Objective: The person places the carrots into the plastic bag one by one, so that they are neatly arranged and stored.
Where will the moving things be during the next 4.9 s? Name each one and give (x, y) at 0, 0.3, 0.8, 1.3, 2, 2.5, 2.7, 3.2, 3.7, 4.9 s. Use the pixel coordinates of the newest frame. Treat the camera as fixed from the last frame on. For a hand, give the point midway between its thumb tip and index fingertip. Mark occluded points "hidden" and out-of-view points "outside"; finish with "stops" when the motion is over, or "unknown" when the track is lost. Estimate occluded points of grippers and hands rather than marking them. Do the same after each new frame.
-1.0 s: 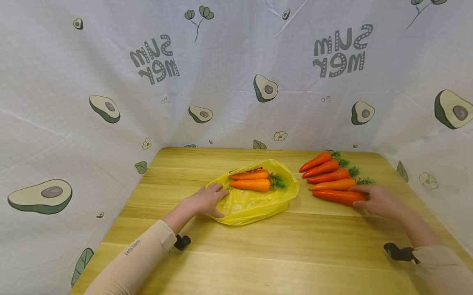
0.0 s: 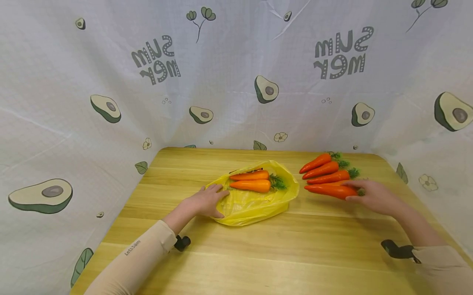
red-orange toy carrot: (334, 191) (331, 189) (324, 186) (316, 182) (297, 178) (281, 179) (273, 181) (258, 178) (248, 179) (250, 188)
right hand: (354, 193) (350, 191) (342, 187) (334, 184) (313, 180) (298, 179) (292, 180) (277, 178) (265, 180) (265, 189)

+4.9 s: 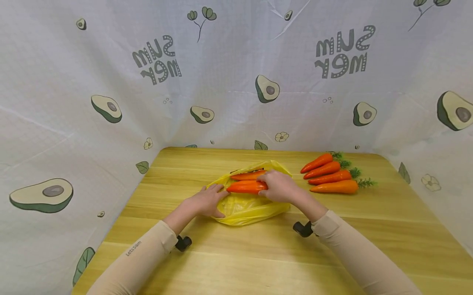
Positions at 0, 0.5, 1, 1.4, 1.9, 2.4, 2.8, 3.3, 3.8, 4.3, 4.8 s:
right hand: (266, 189) (269, 190) (269, 190) (270, 194) (274, 193) (280, 189) (283, 189) (283, 187) (280, 186) (278, 184) (274, 193)

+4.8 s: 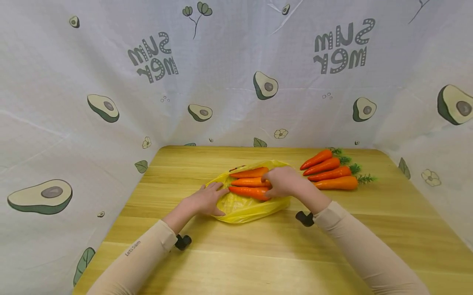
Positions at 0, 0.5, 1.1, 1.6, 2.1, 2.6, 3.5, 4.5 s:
right hand: (273, 191) (276, 193) (276, 191) (275, 193) (274, 193) (279, 185) (314, 175) (337, 179)

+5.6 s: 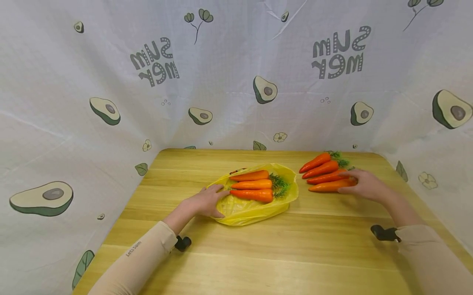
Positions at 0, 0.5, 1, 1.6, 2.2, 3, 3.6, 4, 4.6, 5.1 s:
light orange toy carrot: (333, 186) (333, 186) (333, 187) (333, 189) (332, 188) (332, 181) (329, 177) (325, 176) (313, 177) (303, 179)

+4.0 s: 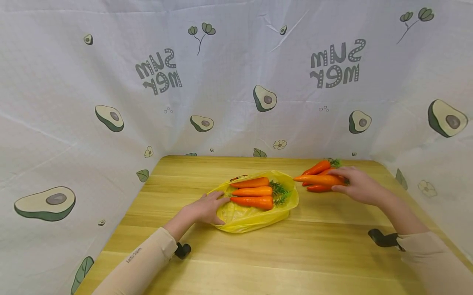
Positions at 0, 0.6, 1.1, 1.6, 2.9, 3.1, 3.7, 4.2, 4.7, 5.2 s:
light orange toy carrot: (323, 180) (313, 180) (303, 182) (289, 187) (257, 200) (254, 201) (251, 209) stops
right hand: (339, 182) (330, 183) (318, 185) (306, 190) (274, 200) (271, 202) (268, 208) (269, 213) (272, 212) (272, 212)

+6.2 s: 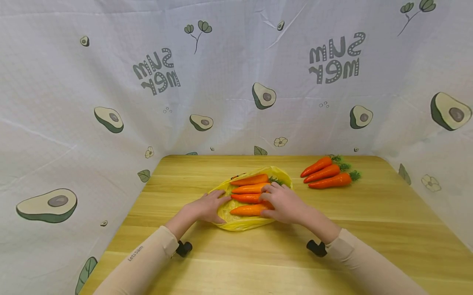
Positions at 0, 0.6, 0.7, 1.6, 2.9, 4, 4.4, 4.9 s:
right hand: (269, 209) (283, 192) (288, 188) (324, 176) unknown

